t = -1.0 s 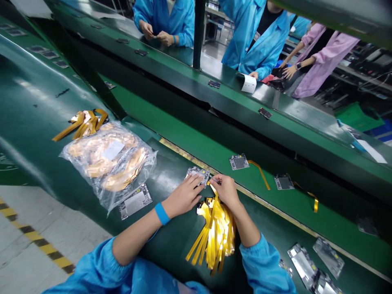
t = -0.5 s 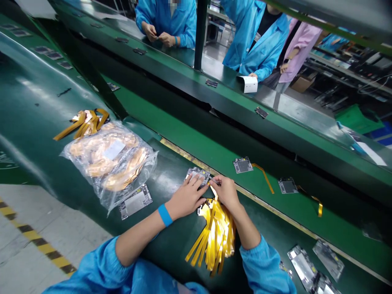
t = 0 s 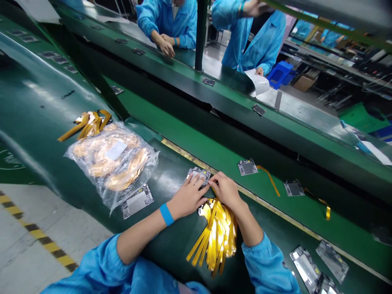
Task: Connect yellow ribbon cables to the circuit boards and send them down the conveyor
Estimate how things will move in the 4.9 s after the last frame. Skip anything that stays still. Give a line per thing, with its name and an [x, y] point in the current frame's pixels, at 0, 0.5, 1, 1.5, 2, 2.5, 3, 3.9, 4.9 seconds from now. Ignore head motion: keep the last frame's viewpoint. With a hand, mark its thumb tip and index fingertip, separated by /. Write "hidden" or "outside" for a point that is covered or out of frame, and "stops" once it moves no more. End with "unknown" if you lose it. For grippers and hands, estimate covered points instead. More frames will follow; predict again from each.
gray circuit board: [198, 176] [205, 178] [227, 167] [243, 157] stops
yellow ribbon cable: [216, 196] [220, 195] [241, 181] [259, 151] stops
gray circuit board: [137, 201] [137, 201] [137, 201] [137, 201] [136, 198] [145, 196] [207, 178] stops
yellow ribbon cable: hidden hidden hidden hidden [237, 210] [248, 216] [254, 212] [226, 203] [220, 201]
left hand: [206, 199]/[209, 185] [195, 185]/[207, 174] [199, 165]/[211, 155] [178, 178]/[176, 169] [144, 210]/[147, 194] [150, 204]/[159, 186] [205, 186]/[218, 179] [211, 184]/[210, 188] [208, 196]/[213, 191]
right hand: [211, 181]/[209, 183] [229, 183]/[227, 186] [228, 210]/[232, 208] [227, 205]/[229, 207] [236, 202]/[236, 206] [252, 201]/[250, 206] [249, 191]/[244, 196] [223, 186]/[221, 189] [220, 186]/[218, 189]

